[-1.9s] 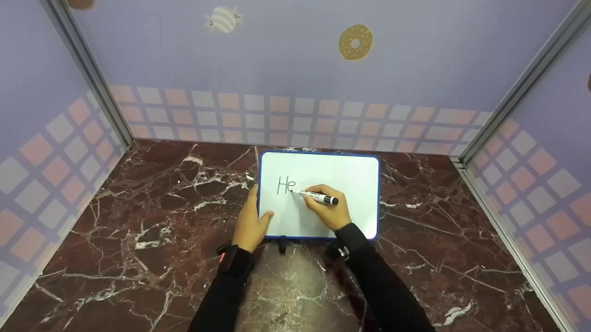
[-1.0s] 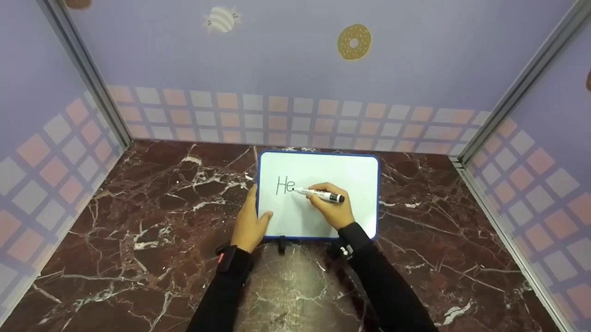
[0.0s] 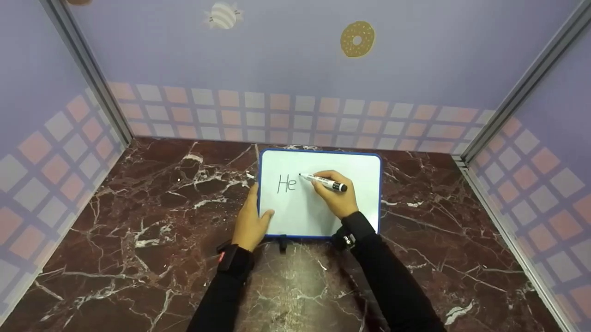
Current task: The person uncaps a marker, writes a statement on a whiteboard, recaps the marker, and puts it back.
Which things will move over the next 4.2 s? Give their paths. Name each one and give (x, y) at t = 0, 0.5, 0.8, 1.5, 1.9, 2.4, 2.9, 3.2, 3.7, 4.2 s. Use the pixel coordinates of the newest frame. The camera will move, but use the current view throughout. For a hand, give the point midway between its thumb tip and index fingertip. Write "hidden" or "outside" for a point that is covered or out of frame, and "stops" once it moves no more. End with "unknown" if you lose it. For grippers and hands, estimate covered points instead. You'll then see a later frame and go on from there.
black-and-white whiteboard marker: (324, 182) (323, 181) (323, 184) (321, 189) (321, 192) (322, 194) (325, 192) (328, 187) (327, 181) (327, 181)
right hand: (310, 176) (309, 175) (309, 178) (308, 184) (308, 187) (308, 190) (312, 187) (315, 181) (313, 175) (313, 175)

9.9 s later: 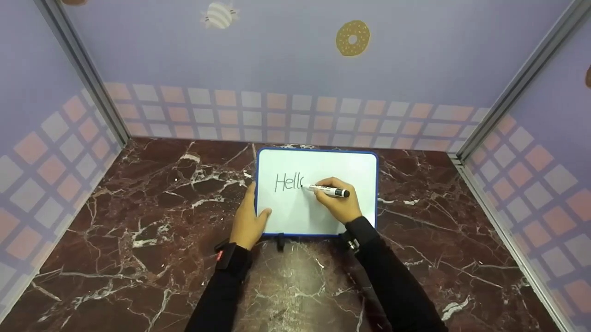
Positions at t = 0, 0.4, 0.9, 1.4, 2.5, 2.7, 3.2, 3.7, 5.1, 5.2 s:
black-and-white whiteboard marker: (326, 190) (329, 190) (332, 190) (331, 186) (328, 183) (328, 184) (329, 183) (340, 185) stops
right hand: (313, 185) (315, 186) (319, 184) (318, 180) (314, 178) (314, 178) (316, 178) (327, 179) stops

